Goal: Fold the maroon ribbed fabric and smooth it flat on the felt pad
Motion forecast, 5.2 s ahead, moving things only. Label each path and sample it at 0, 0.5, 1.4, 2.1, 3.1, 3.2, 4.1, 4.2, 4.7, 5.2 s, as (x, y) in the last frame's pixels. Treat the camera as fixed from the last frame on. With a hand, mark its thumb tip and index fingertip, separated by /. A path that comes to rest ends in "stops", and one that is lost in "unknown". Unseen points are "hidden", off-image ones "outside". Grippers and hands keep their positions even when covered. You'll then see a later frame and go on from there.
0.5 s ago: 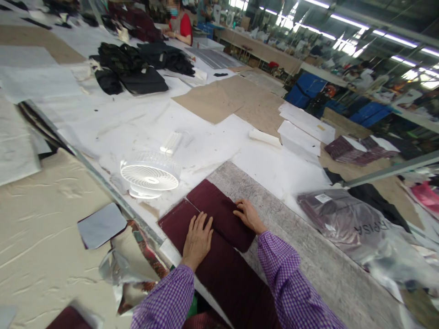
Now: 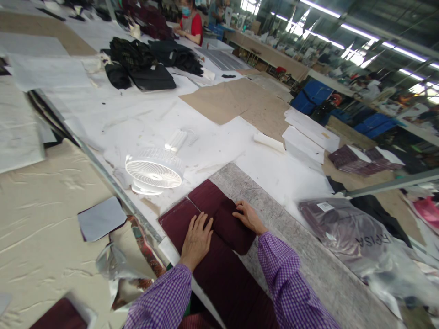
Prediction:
small stack of maroon fabric pieces: (234, 226) (235, 228) (236, 228) (238, 226) (257, 233) (250, 234) (234, 227) stops
left hand: (210, 231)/(213, 218) (210, 231)/(213, 218) (210, 231)/(214, 219) (210, 230)/(214, 219) (210, 231)/(214, 219) (210, 231)/(214, 219) (210, 230)/(212, 217) (209, 230)/(212, 215) (214, 232)/(219, 221) (218, 238)/(226, 225)
right hand: (233, 213)/(234, 216) (239, 216)/(241, 220) (238, 214)/(241, 218) (238, 213)/(236, 215) (259, 219)/(255, 220) (251, 220)/(247, 221) (237, 214)/(238, 217) stops

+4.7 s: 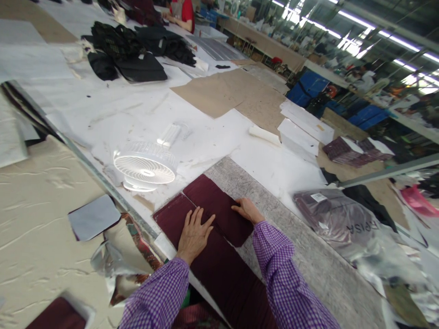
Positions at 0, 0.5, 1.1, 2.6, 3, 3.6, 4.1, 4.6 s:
left hand: (210, 226)/(215, 214) (214, 231)/(222, 218) (216, 232)/(222, 221) (213, 230)/(217, 214) (206, 223)/(210, 208) outside/(96, 315) (133, 311)/(142, 298) (206, 223)/(208, 225)
right hand: (233, 207)/(233, 210) (232, 208)/(234, 208) (231, 219)/(226, 215) (221, 218)/(223, 204) stops

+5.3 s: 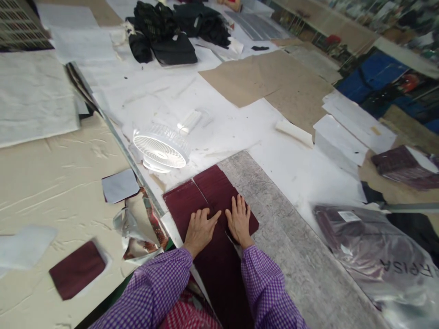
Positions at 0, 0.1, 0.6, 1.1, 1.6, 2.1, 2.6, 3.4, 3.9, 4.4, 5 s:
left hand: (214, 221)/(221, 211) (213, 221)/(220, 211) (212, 221)/(221, 210) (213, 221)/(220, 210) (204, 219)/(208, 202) (204, 219)/(207, 201) (204, 219)/(208, 202) (204, 219)/(206, 201) (204, 220)/(208, 202) (204, 221)/(215, 205) (204, 221)/(218, 208)
right hand: (228, 210)/(233, 197) (231, 206)/(234, 194) (230, 197)/(225, 187) (236, 202)/(238, 202) (237, 202)/(236, 203) (237, 202)/(235, 201) (241, 215)/(234, 214) (234, 195)/(232, 199) (234, 197)/(236, 199) stops

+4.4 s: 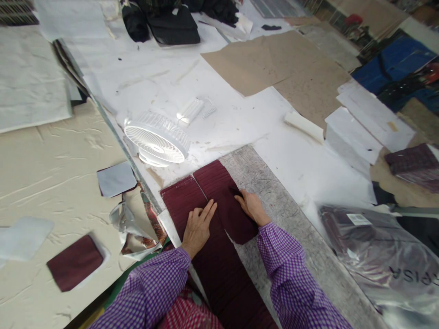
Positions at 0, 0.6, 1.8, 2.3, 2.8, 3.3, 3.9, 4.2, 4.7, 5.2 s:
small stack of maroon fabric pieces: (235, 215) (235, 214) (234, 214) (236, 214) (236, 215) (238, 215) (255, 212) (234, 221) (234, 217) (234, 216)
left hand: (204, 220)/(215, 204) (204, 220)/(219, 207) (205, 219)/(213, 202) (215, 220)/(221, 206) (212, 218)/(211, 201) (210, 216)/(212, 202) (207, 217)/(211, 201) (203, 218)/(206, 201) (203, 218)/(215, 206) (203, 218)/(219, 207)
right hand: (236, 196)/(239, 197) (236, 197)/(240, 197) (237, 197)/(238, 186) (232, 200)/(233, 188) (233, 199)/(236, 193) (236, 201)/(237, 194) (263, 200)/(258, 199) (236, 205)/(238, 211) (240, 200)/(239, 203) (240, 198)/(239, 198)

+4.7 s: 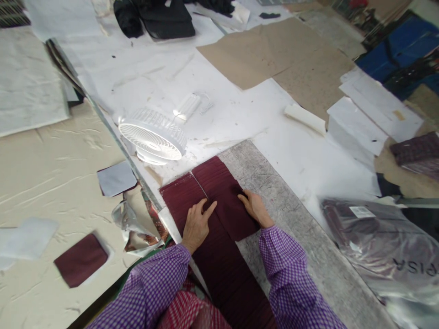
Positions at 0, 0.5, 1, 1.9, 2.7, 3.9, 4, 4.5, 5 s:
right hand: (239, 196)/(239, 199) (239, 194)/(239, 193) (240, 193)/(237, 181) (238, 193)/(236, 193) (235, 191)/(235, 195) (234, 192)/(236, 193) (234, 192)/(237, 193) (234, 192)/(234, 191) (234, 192)/(235, 187)

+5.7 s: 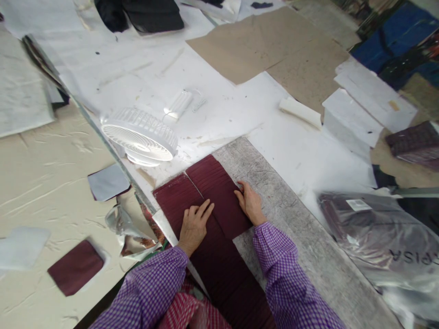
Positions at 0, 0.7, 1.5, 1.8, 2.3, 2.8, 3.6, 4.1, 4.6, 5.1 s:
left hand: (202, 218)/(213, 204) (201, 217)/(216, 206) (203, 216)/(208, 203) (202, 216)/(210, 203) (201, 215)/(215, 205) (201, 215)/(216, 204) (200, 218)/(213, 204) (206, 220)/(217, 208) (207, 219)/(217, 205) (212, 220)/(219, 210)
right hand: (237, 191)/(239, 183) (226, 200)/(223, 195) (215, 213)/(214, 201) (221, 206)/(220, 196) (231, 197)/(231, 188) (241, 204)/(245, 210) (241, 204)/(238, 189) (240, 204)/(241, 196) (243, 205)/(244, 207) (243, 206)/(243, 205)

